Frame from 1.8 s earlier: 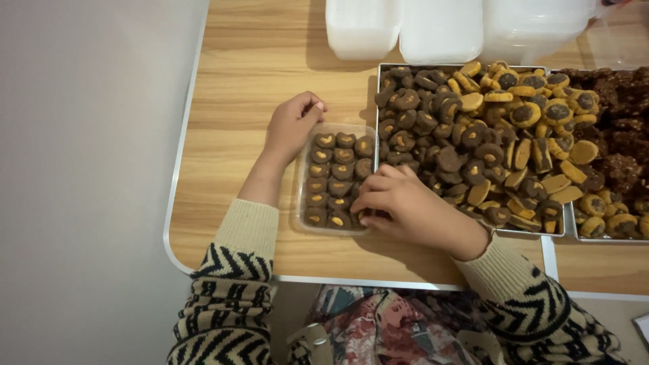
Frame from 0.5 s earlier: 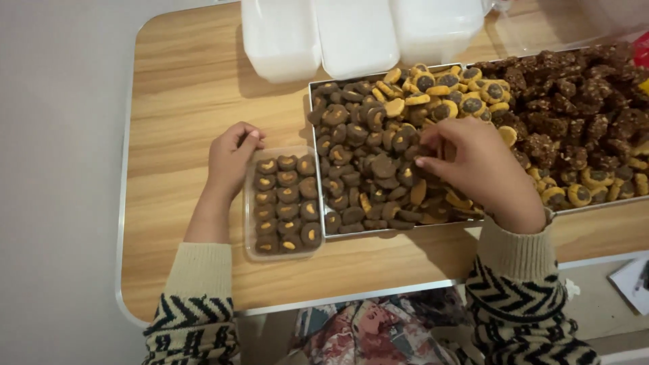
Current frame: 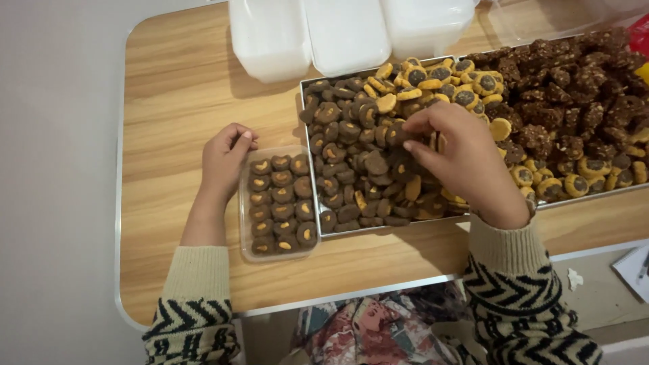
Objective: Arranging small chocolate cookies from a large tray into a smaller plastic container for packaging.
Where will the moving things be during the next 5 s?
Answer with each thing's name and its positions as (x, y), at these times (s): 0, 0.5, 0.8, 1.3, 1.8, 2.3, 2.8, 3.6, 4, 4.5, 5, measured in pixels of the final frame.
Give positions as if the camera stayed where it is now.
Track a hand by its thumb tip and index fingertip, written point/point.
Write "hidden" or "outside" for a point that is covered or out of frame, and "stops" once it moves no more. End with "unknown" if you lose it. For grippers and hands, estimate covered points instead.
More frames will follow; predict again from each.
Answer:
chocolate cashew cookie: (405, 136) (402, 126) (406, 123) (406, 122) (406, 122) (403, 124) (401, 127) stops
right hand: (406, 151)/(405, 133) (407, 128)/(410, 104) (411, 120)/(419, 94) (413, 119)/(419, 92) (412, 121)/(415, 96) (411, 123)/(410, 101) stops

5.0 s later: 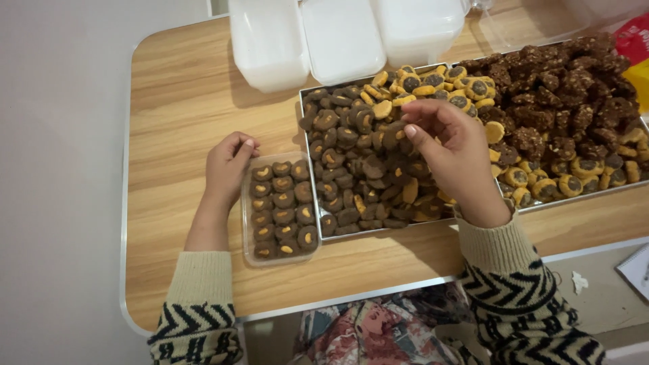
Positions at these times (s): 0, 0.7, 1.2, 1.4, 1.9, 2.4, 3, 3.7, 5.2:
chocolate cashew cookie: (394, 134) (331, 177) (289, 198) stops
right hand: (405, 129)/(403, 106) (337, 181)/(326, 174) (304, 211)/(289, 200) (305, 207)/(294, 201) (307, 223)/(288, 210) (320, 210)/(286, 201) (310, 219)/(287, 203) (320, 191)/(308, 179) (392, 146)/(376, 125)

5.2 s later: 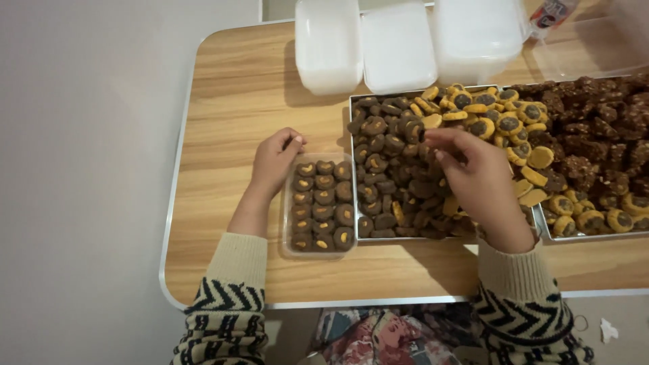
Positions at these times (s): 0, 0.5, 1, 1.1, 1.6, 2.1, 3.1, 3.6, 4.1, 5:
chocolate cashew cookie: (376, 163) (376, 163) (376, 163) (376, 163) (376, 163) (403, 155) (429, 139) hidden hidden hidden
right hand: (439, 156)/(426, 134) (443, 144)/(430, 131) (394, 178)/(387, 161) (388, 186)/(380, 171) (395, 196)/(381, 175) (406, 164)/(405, 149) (436, 141)/(439, 132) (409, 173)/(409, 146) (415, 173)/(401, 176) (394, 195)/(392, 181)

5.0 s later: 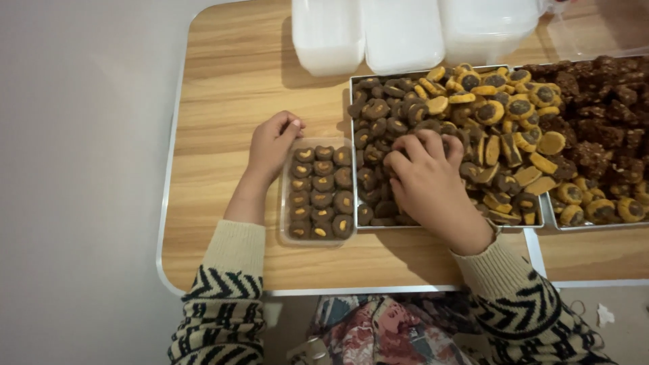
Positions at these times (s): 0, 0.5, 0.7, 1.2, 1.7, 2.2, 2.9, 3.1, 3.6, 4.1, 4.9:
chocolate cashew cookie: (390, 170) (370, 178) (361, 178) (333, 180) (300, 204) (305, 214) (305, 214) (299, 213) stops
right hand: (396, 182)/(395, 167) (380, 178)/(369, 170) (367, 182)/(355, 170) (337, 190)/(324, 171) (302, 221)/(287, 197) (303, 221)/(300, 212) (306, 219)/(303, 214) (343, 176)/(333, 168) (407, 165)/(405, 161) (395, 216)/(391, 206) (390, 193)/(394, 177)

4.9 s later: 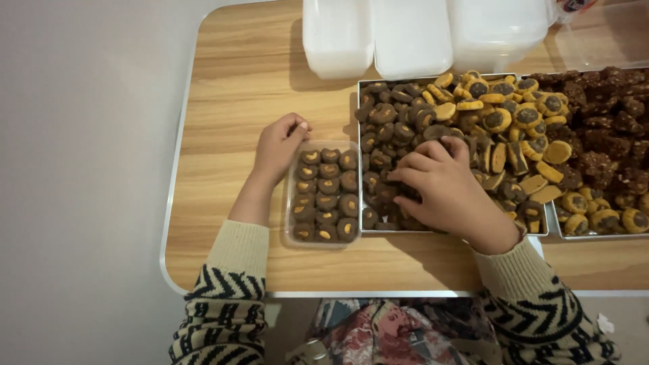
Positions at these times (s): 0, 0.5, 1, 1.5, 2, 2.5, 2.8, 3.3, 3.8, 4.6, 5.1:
chocolate cashew cookie: (388, 191) (381, 192) (320, 203) (311, 190) (307, 198) stops
right hand: (396, 198)/(400, 181) (386, 202)/(392, 184) (320, 217)/(322, 197) (311, 207)/(312, 184) (311, 211)/(312, 193) (306, 208)/(309, 194) (306, 207)/(307, 195) (306, 207)/(307, 194) (312, 214)/(310, 210) (315, 208)/(305, 216) (323, 204)/(311, 204)

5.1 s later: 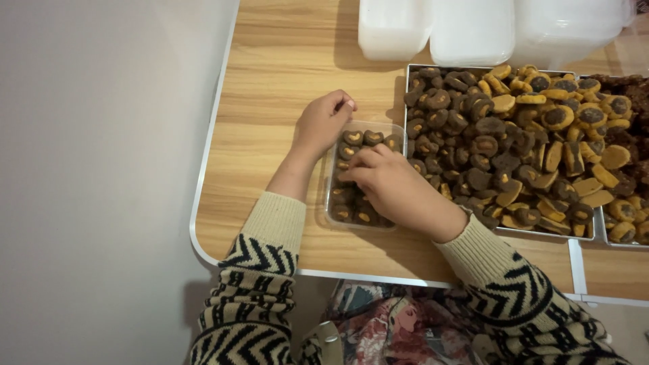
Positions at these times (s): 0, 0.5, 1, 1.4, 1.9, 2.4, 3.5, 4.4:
chocolate cashew cookie: hidden hidden hidden hidden (407, 174) (410, 168) (358, 151) (348, 159)
right hand: (362, 185)/(349, 185) (362, 182)/(339, 177) (453, 150)/(442, 142) (414, 185)/(414, 166) (412, 187)/(415, 168) (414, 179)/(416, 165) (353, 157)/(353, 148) (349, 164)/(347, 157)

